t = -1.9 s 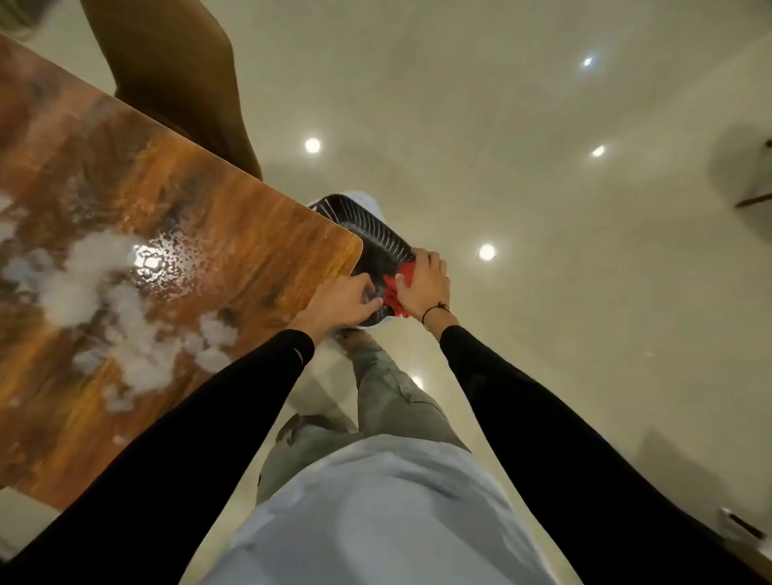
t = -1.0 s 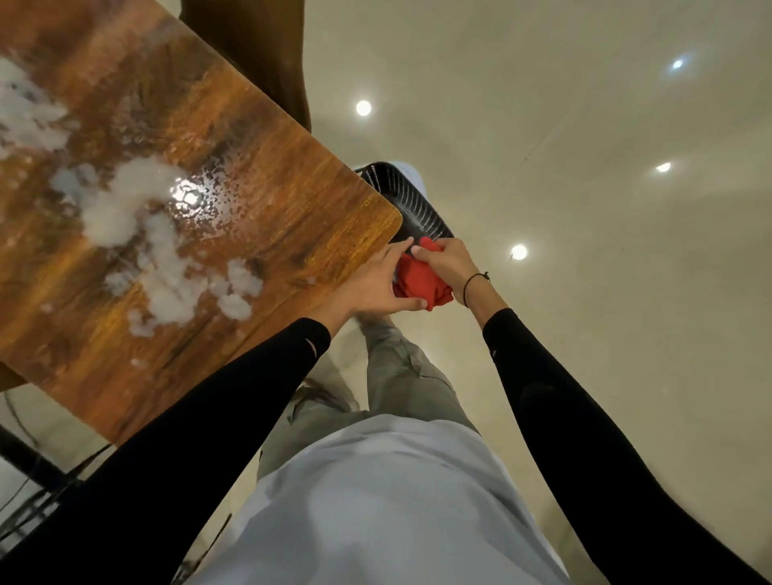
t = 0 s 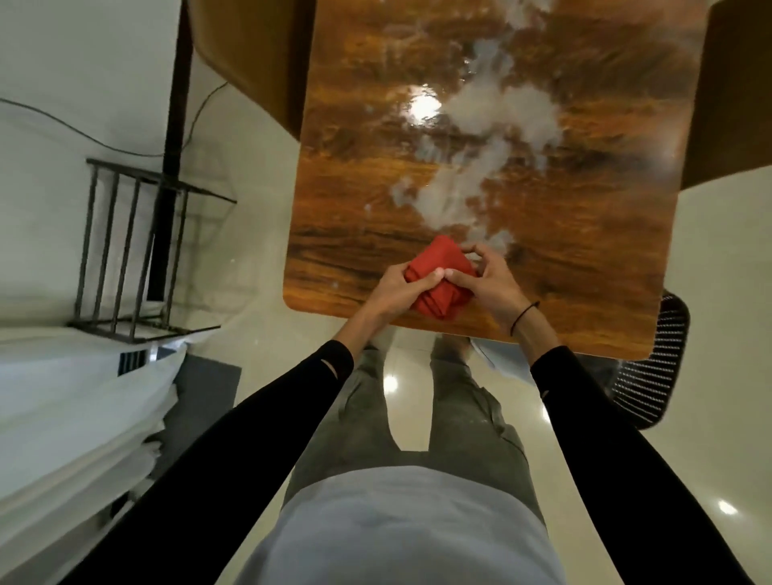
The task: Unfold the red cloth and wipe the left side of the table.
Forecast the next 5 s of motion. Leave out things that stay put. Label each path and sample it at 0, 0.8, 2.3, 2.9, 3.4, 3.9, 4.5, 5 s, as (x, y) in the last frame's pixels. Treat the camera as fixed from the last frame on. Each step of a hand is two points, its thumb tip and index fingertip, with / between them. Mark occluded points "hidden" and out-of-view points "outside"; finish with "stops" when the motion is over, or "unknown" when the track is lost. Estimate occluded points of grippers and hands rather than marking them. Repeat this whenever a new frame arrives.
red cloth: (440, 277) (334, 234) (367, 205) (337, 212) (351, 255) (327, 270) (369, 213) (406, 269)
left hand: (442, 272)/(439, 268) (310, 214)/(327, 228) (327, 169)/(325, 160) (251, 216)/(308, 226) (268, 226)/(305, 238) (240, 241)/(282, 245) (281, 229)/(300, 240) (339, 238)/(324, 206)
right hand: (439, 269)/(449, 253) (342, 251)/(334, 206) (400, 157)/(413, 159) (291, 227)/(289, 182) (328, 296)/(295, 270) (287, 299)/(272, 257) (325, 227)/(315, 185) (365, 278)/(364, 236)

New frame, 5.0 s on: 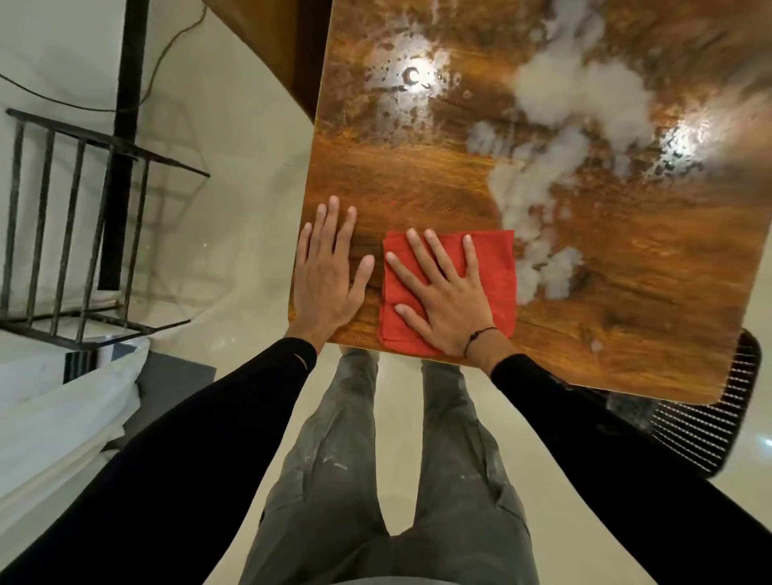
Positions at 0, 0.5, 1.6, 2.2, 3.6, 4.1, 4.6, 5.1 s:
red cloth: (448, 292) (450, 249) (471, 312) (534, 303) (568, 288) (585, 302) (591, 334) (617, 261)
left hand: (363, 249)/(344, 205) (363, 247)/(346, 200) (428, 231)/(432, 190) (453, 247)/(449, 190) (508, 256)/(510, 211) (520, 258)/(523, 212) stops
right hand: (394, 301)/(395, 247) (395, 246)/(406, 192) (424, 305)/(443, 257) (484, 292)/(510, 244) (517, 281)/(549, 231) (533, 302)/(557, 247) (539, 334)/(564, 282) (566, 256)/(599, 204)

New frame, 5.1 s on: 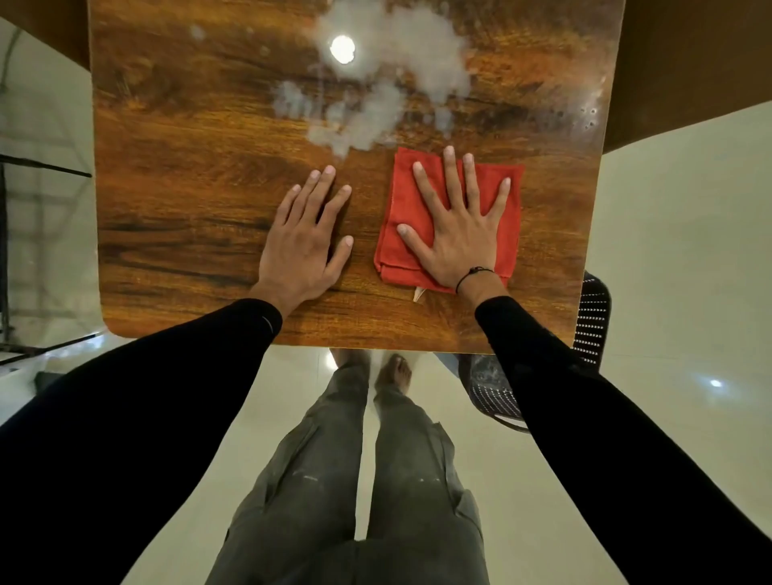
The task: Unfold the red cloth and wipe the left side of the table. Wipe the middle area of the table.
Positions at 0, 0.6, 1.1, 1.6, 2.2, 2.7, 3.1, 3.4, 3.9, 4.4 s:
red cloth: (451, 222) (462, 299) (475, 248) (506, 262) (516, 305) (535, 232) (535, 308) (550, 235) (600, 155) (667, 142)
left hand: (349, 229)/(340, 178) (353, 232)/(344, 182) (396, 239)/(394, 194) (426, 237)/(417, 192) (429, 239)/(415, 192) (457, 236)/(446, 196) (473, 234)/(472, 193) (473, 234)/(468, 194) (475, 234)/(468, 195) (514, 264)/(501, 255)
right hand: (400, 221)/(427, 163) (415, 301)/(434, 244) (428, 245)/(453, 189) (459, 262)/(482, 205) (469, 311)/(488, 254) (490, 230)/(516, 172) (499, 306)/(525, 255) (522, 229)/(547, 178) (628, 127)/(640, 95) (701, 113)/(678, 104)

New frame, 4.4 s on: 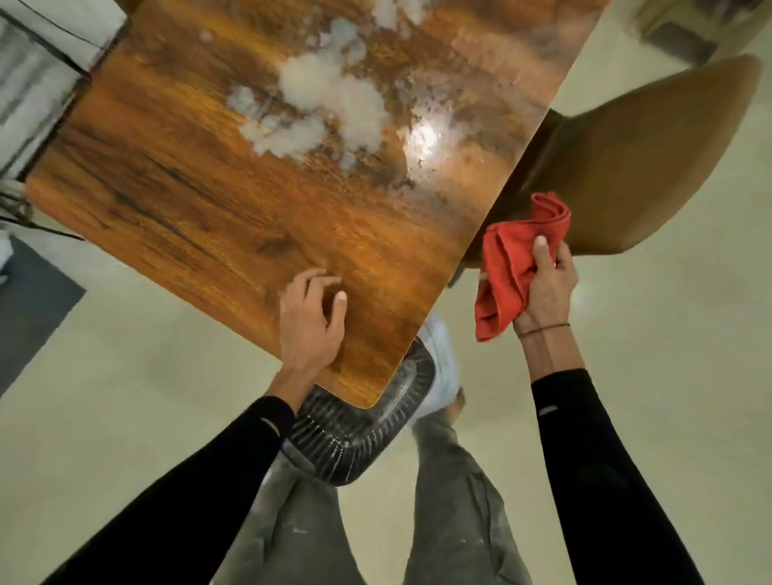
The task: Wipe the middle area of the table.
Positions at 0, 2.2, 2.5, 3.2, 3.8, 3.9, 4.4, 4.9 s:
red cloth: (516, 259) hidden (440, 196) (359, 225) (359, 224) (339, 212) (274, 136) (303, 168)
left hand: (338, 293)/(335, 283) (350, 226)/(341, 218) (334, 250)/(307, 240) (288, 262)/(259, 259) (251, 241)/(215, 230) (255, 239)/(221, 227) (259, 236)/(222, 227) (249, 198)/(217, 200)

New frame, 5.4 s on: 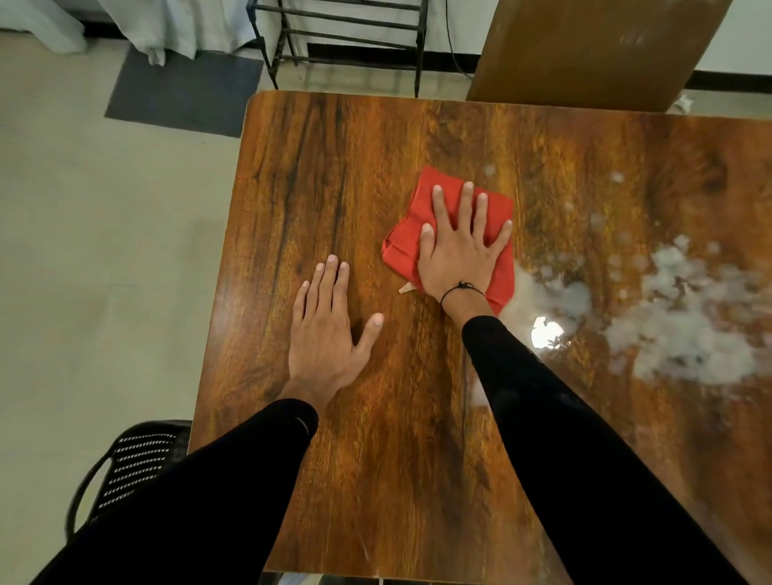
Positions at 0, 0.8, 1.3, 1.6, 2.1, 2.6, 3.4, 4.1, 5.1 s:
red cloth: (451, 239) (454, 283) (456, 390) (456, 301) (447, 435) (447, 376) (408, 518) (516, 495) (588, 498)
left hand: (376, 308)/(338, 262) (354, 302)/(337, 264) (356, 305)/(339, 264) (358, 306)/(338, 263) (358, 305)/(339, 263) (357, 309)/(337, 265) (356, 324)/(344, 280) (449, 418)/(450, 377) (468, 415)/(460, 371)
right hand: (430, 223)/(445, 185) (422, 273)/(434, 231) (417, 389)/(413, 340) (423, 291)/(434, 249) (407, 430)/(412, 379) (411, 369)/(428, 323) (378, 558)/(350, 501) (485, 470)/(530, 436) (544, 507)/(536, 446)

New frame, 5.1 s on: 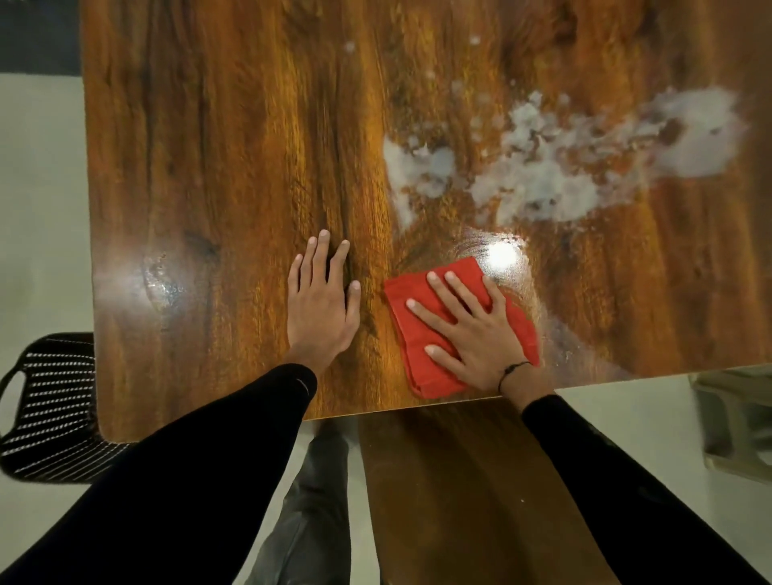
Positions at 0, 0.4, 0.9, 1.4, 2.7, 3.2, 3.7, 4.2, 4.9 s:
red cloth: (458, 328) (428, 277) (445, 234) (453, 246) (413, 249) (379, 241) (438, 240) (448, 316) (465, 340)
left hand: (350, 276)/(337, 239) (351, 282)/(326, 235) (358, 279)/(324, 237) (364, 276)/(322, 236) (363, 275)/(312, 234) (360, 273)/(311, 233) (353, 275)/(321, 236) (355, 275)/(324, 235) (360, 276)/(336, 238)
right hand: (424, 343)/(415, 296) (390, 296)/(378, 249) (407, 239)/(414, 190) (419, 245)/(429, 197) (384, 270)/(361, 230) (346, 251)/(335, 204) (402, 242)/(406, 194) (412, 323)/(408, 273) (429, 356)/(417, 310)

